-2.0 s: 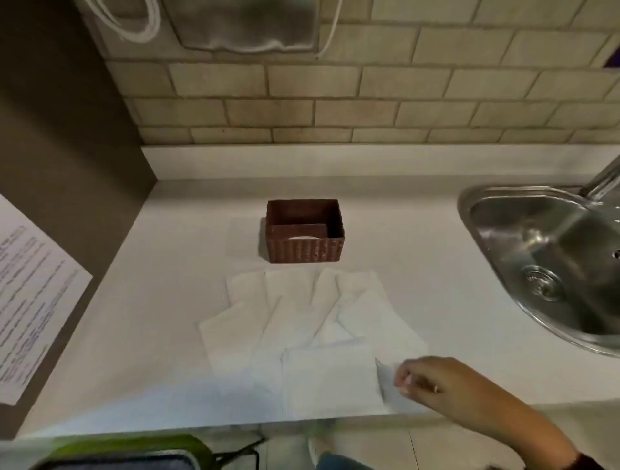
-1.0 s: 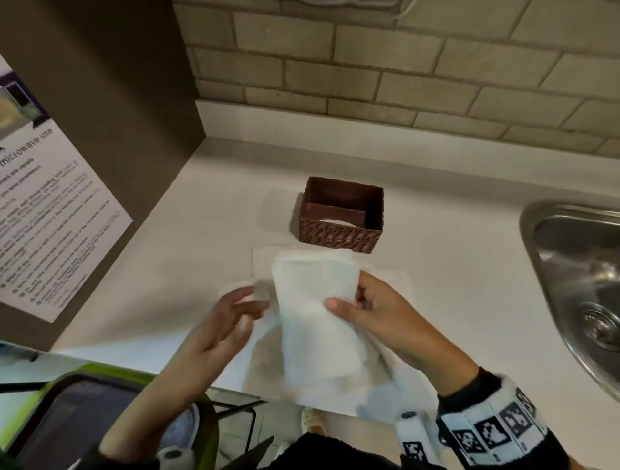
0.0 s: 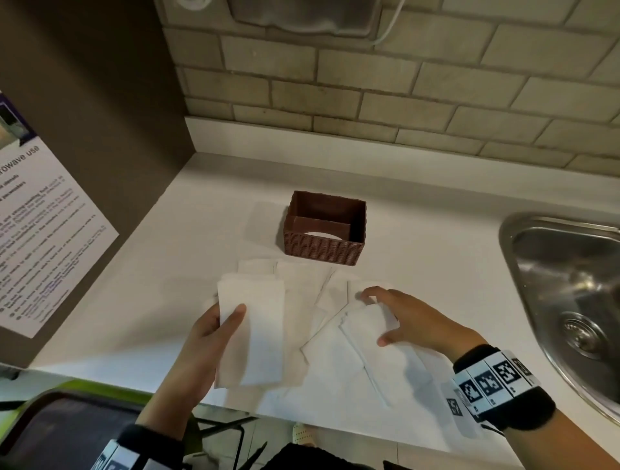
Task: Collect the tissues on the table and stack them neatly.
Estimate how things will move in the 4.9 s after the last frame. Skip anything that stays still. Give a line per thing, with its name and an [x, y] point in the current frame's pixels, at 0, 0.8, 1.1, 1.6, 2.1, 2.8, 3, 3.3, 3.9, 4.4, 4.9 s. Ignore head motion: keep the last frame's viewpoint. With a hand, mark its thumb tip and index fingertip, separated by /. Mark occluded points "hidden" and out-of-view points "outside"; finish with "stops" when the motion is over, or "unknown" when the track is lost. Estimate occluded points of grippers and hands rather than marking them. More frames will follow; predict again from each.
stack of white tissues: [251, 331] [280, 331] [276, 339] [232, 322] [221, 331] [230, 336] [237, 330] [246, 321] [282, 305] [264, 311] [247, 306]
white folded tissue: [383, 349] [367, 343] [310, 331] hidden hidden hidden hidden hidden hidden hidden hidden
white folded tissue: [333, 357] hidden hidden [344, 346] [373, 349] [378, 319] [377, 319] [377, 314] [336, 318] [262, 307] hidden
left hand: [240, 305]/[253, 303] [269, 302]/[281, 294] [298, 289]/[315, 293] [225, 294]/[230, 288] [215, 304]/[224, 301] [223, 307]/[232, 308] [229, 302]/[237, 304] [237, 296]/[248, 295] [272, 283]/[279, 273] [237, 271]/[259, 270] [235, 284]/[245, 277]
right hand: [378, 342]/[360, 296] [366, 327]/[362, 313] [312, 294]/[308, 290] [347, 332]/[384, 306] [375, 318]/[369, 304] [370, 294]/[369, 284] [368, 314]/[369, 274] [371, 304]/[369, 286] [341, 293]/[324, 271] [267, 274]/[266, 268] [261, 265]/[264, 224]

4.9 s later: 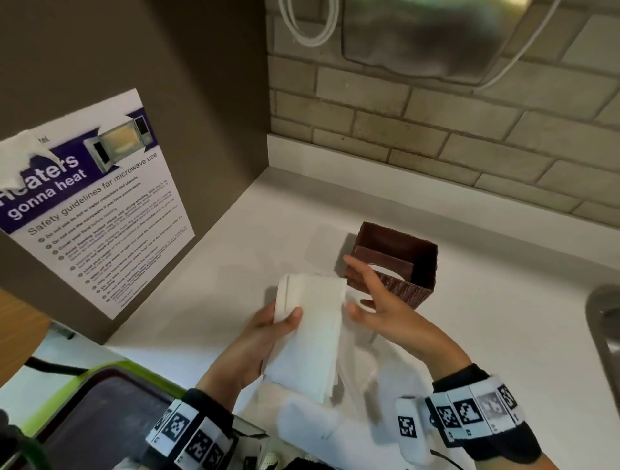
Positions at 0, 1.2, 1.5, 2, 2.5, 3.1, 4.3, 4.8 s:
stack of white tissues: [308, 334] [293, 325] [295, 326] [299, 327] [270, 313] [252, 323] [196, 330] [243, 310]
white folded tissue: hidden [362, 324] [344, 311] [308, 321] hidden hidden hidden hidden
white folded tissue: [338, 379] [338, 379] [338, 379] [338, 379] [338, 379] [341, 367] [295, 356] [286, 346]
left hand: [302, 311]/[309, 304] [279, 298]/[289, 297] [285, 297]/[295, 293] [293, 302]/[292, 289] [266, 294]/[266, 285] [246, 305]/[245, 296] [186, 314]/[183, 307] [267, 303]/[270, 291]
right hand: [337, 300]/[341, 256] [363, 310]/[358, 306] [342, 297]/[331, 294] [311, 291]/[327, 286] [346, 297]/[356, 290] [345, 351]/[351, 334] [276, 349]/[279, 314] [270, 305]/[264, 287]

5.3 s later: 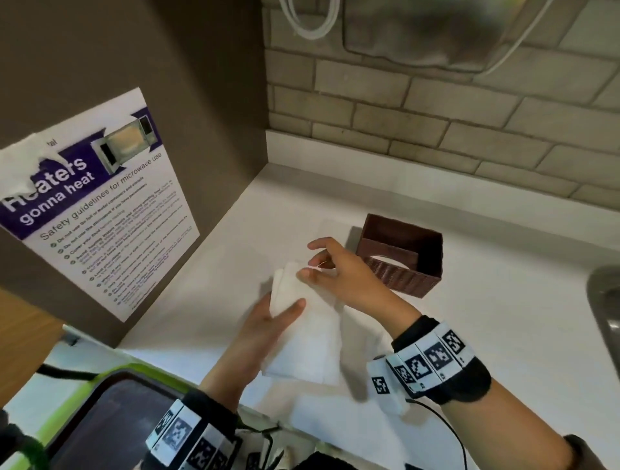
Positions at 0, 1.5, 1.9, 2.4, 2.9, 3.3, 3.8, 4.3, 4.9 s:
stack of white tissues: [305, 327] [255, 330] [243, 337] [253, 332] [249, 336] [244, 335] [244, 332] [233, 310] [354, 314]
white folded tissue: hidden [367, 325] [365, 324] [365, 327] [331, 312] [329, 314] [318, 315] [315, 327] [356, 313]
white folded tissue: [322, 305] [322, 305] [322, 305] [322, 305] [301, 308] [298, 310] [284, 310] [276, 321] hidden
left hand: [302, 298]/[301, 288] [255, 308]/[251, 305] [244, 316]/[240, 312] [252, 311]/[249, 307] [246, 314]/[241, 309] [238, 315]/[234, 310] [240, 313]/[236, 309] [224, 297]/[214, 282] [354, 275]/[353, 273]
right hand: [301, 270]/[307, 250] [359, 316]/[370, 283] [356, 313]/[381, 283] [354, 317]/[376, 319] [326, 301]/[336, 301] [339, 302]/[354, 283] [317, 299]/[333, 265] [316, 320]/[294, 296] [348, 265]/[356, 255]

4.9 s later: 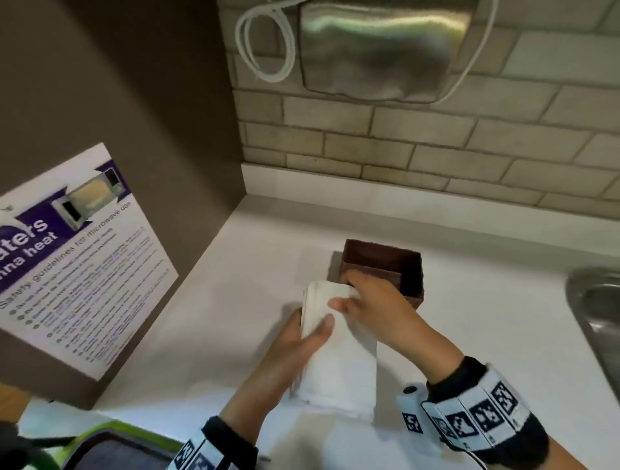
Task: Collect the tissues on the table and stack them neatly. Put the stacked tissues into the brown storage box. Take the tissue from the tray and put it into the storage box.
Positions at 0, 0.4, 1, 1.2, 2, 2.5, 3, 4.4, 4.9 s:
stack of white tissues: [336, 349] [353, 342] [346, 351] [335, 326] [352, 357] [378, 301] [387, 263] [377, 271] [377, 271]
left hand: [332, 309]/[333, 305] [359, 375]/[338, 329] [351, 326]/[340, 316] [316, 297]/[320, 291] [339, 380]/[318, 323] [342, 287]/[334, 282] [369, 258]/[368, 245] [299, 357]/[311, 342] outside
right hand: [327, 299]/[335, 286] [352, 364]/[351, 331] [344, 356]/[353, 328] [359, 332]/[354, 321] [371, 381]/[382, 317] [416, 298]/[409, 285] [409, 266]/[400, 249] [332, 314]/[325, 302] outside

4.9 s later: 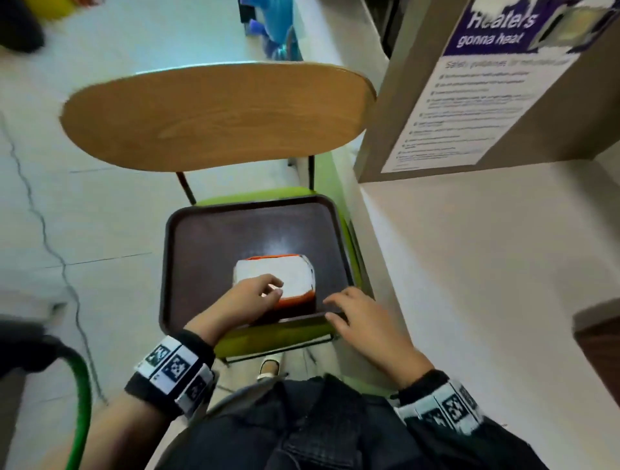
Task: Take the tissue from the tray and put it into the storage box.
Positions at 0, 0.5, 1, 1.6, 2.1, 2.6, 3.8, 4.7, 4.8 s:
thick stack of white tissues: [276, 277] [276, 277] [279, 280] [281, 273] [281, 259] [367, 235] outside outside outside
left hand: [282, 291]/[284, 285] [279, 292]/[274, 263] [278, 285]/[281, 264] [268, 289]/[280, 264] [270, 269]/[277, 255] [342, 213]/[348, 200] outside [598, 375]/outside [551, 370]/[605, 322]
right hand: [326, 311]/[322, 298] [291, 292]/[305, 280] [296, 286]/[309, 273] [290, 291]/[298, 274] [289, 273]/[298, 248] [398, 247]/[404, 228] [583, 404]/[613, 387] outside [596, 425]/outside

